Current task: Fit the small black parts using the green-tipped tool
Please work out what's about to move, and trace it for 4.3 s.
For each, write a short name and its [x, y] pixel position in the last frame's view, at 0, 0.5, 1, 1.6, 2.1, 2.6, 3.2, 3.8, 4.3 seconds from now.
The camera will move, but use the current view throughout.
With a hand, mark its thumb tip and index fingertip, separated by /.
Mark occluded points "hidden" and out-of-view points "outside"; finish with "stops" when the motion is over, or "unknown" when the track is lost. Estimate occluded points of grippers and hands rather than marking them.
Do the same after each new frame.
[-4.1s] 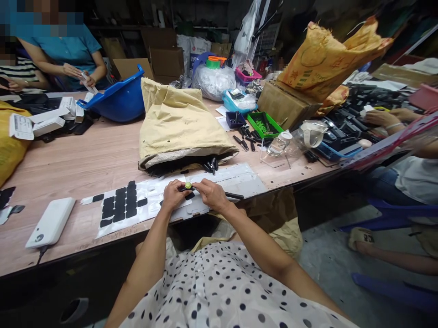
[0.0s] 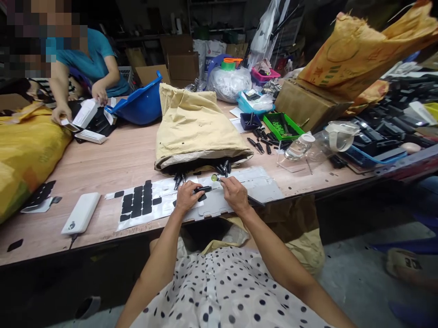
green-tipped hammer with black handle: [215, 179] [211, 177] [202, 184] [211, 178] stops
small black plastic part: [203, 189] [203, 188] [199, 188] [202, 187] [201, 187] [212, 205] hidden hidden hidden
small black plastic part: hidden hidden hidden hidden hidden hidden [179, 187] [196, 188] [201, 189]
left hand: [201, 191]/[202, 187] [201, 190]/[201, 186] [200, 189]/[201, 186] [200, 189]/[201, 185] [197, 186]/[199, 188] [206, 205]/[208, 206] [183, 188]/[183, 186] [193, 190]/[193, 187] [199, 192]/[200, 189]
right hand: [223, 183]/[217, 178] [216, 183]/[211, 180] [211, 187]/[204, 183] [218, 183]/[212, 179] [221, 184]/[217, 181] [220, 183]/[217, 180] [220, 183]/[217, 180] [220, 183]/[217, 180] [218, 183]/[213, 179]

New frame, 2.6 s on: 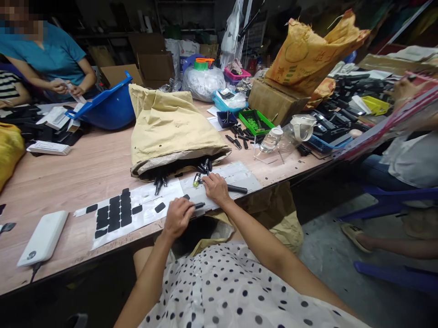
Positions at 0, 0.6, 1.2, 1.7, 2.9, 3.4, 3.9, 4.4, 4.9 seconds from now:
small black plastic part: hidden [162, 192] [179, 191] [185, 192] [186, 192] [185, 190] [183, 190] [197, 233] hidden
left hand: [191, 206]/[194, 207] [166, 192]/[166, 191] [177, 193]/[177, 190] [184, 194]/[185, 191] [182, 191]/[185, 193] [178, 188]/[180, 199] [178, 188]/[180, 199] [202, 234]/[200, 234] [167, 177]/[163, 182]

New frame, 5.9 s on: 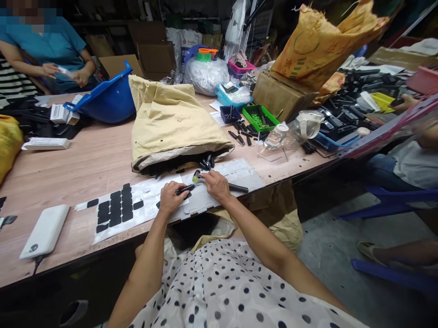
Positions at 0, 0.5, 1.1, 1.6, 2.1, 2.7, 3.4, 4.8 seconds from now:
green-tipped hammer with black handle: [196, 178] [186, 182] [194, 177] [198, 177] [197, 177] [197, 176] [196, 177] [190, 181]
small black plastic part: [187, 189] [183, 187] [186, 187] [186, 188] [194, 196] hidden hidden hidden
small black plastic part: hidden hidden hidden hidden hidden hidden [161, 179] [185, 189]
left hand: [185, 190]/[185, 187] [184, 188]/[185, 187] [183, 189]/[185, 187] [185, 190]/[185, 188] [191, 199]/[193, 200] [197, 221]/[199, 222] [162, 182]/[163, 181] [187, 190]/[187, 187]
right hand: [203, 179]/[198, 176] [194, 186]/[186, 181] [200, 182]/[193, 177] [206, 179]/[201, 177] [205, 179]/[201, 176] [204, 179]/[201, 176] [204, 180]/[200, 176] [197, 186]/[192, 182]

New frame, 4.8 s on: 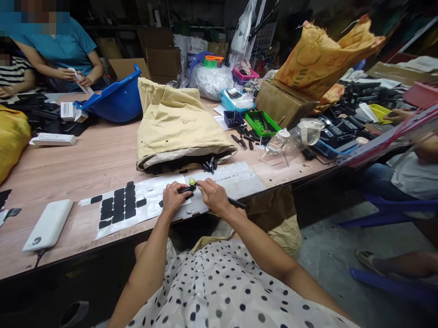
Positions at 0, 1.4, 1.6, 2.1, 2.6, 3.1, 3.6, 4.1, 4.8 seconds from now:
green-tipped hammer with black handle: [192, 182] [200, 179] [200, 179] [230, 189] [199, 180] [199, 180] [186, 185] [193, 184] [199, 182]
small black plastic part: [187, 190] [202, 229] hidden hidden hidden hidden hidden hidden hidden
small black plastic part: hidden hidden hidden [210, 162] [185, 179] [186, 190] stops
left hand: [188, 191]/[188, 188] [198, 231]/[201, 231] [199, 233]/[201, 232] [212, 164]/[207, 162] [185, 182]/[186, 179] [186, 192]/[186, 189] stops
right hand: [199, 187]/[194, 183] [206, 182]/[203, 179] [206, 182]/[203, 179] [206, 183]/[203, 180] [205, 182]/[202, 179] [207, 180]/[203, 178] [194, 189]/[188, 186] [200, 187]/[195, 184] [206, 183]/[203, 180]

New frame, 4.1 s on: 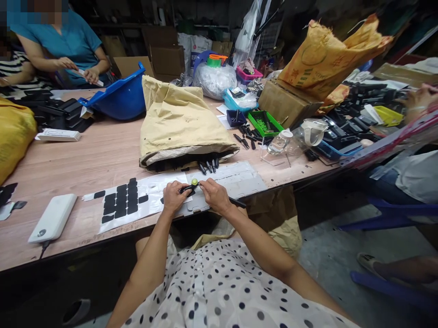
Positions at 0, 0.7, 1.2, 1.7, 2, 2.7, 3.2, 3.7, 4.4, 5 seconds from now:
green-tipped hammer with black handle: [194, 182] [201, 180] [200, 180] [200, 179] [198, 181] [198, 181] [200, 180] [189, 183] [201, 174] [202, 177]
small black plastic part: hidden hidden hidden hidden [199, 169] [185, 181] [188, 185] [185, 186] [189, 186] [189, 186]
left hand: [188, 189]/[189, 186] [187, 191]/[187, 188] [190, 197]/[190, 196] [201, 230]/[200, 231] [196, 171]/[201, 169] [184, 183]/[186, 180] [187, 187]/[188, 184] stops
right hand: [202, 186]/[197, 182] [207, 181]/[204, 179] [206, 182]/[204, 178] [206, 182]/[203, 179] [206, 184]/[202, 181] [206, 184]/[202, 181] [207, 182]/[203, 179] [198, 187]/[193, 184] [208, 179]/[203, 175] [208, 181]/[205, 177]

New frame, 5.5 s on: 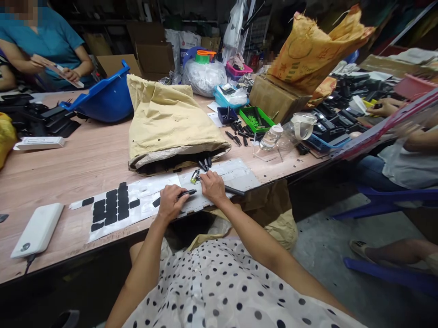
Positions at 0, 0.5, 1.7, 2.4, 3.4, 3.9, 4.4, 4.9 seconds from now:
left hand: [186, 195]/[187, 194] [190, 234]/[192, 232] [181, 186]/[175, 184] [184, 187]/[188, 182] [184, 189]/[184, 186] [184, 188]/[185, 186] [183, 190]/[184, 186] [182, 193]/[183, 186]

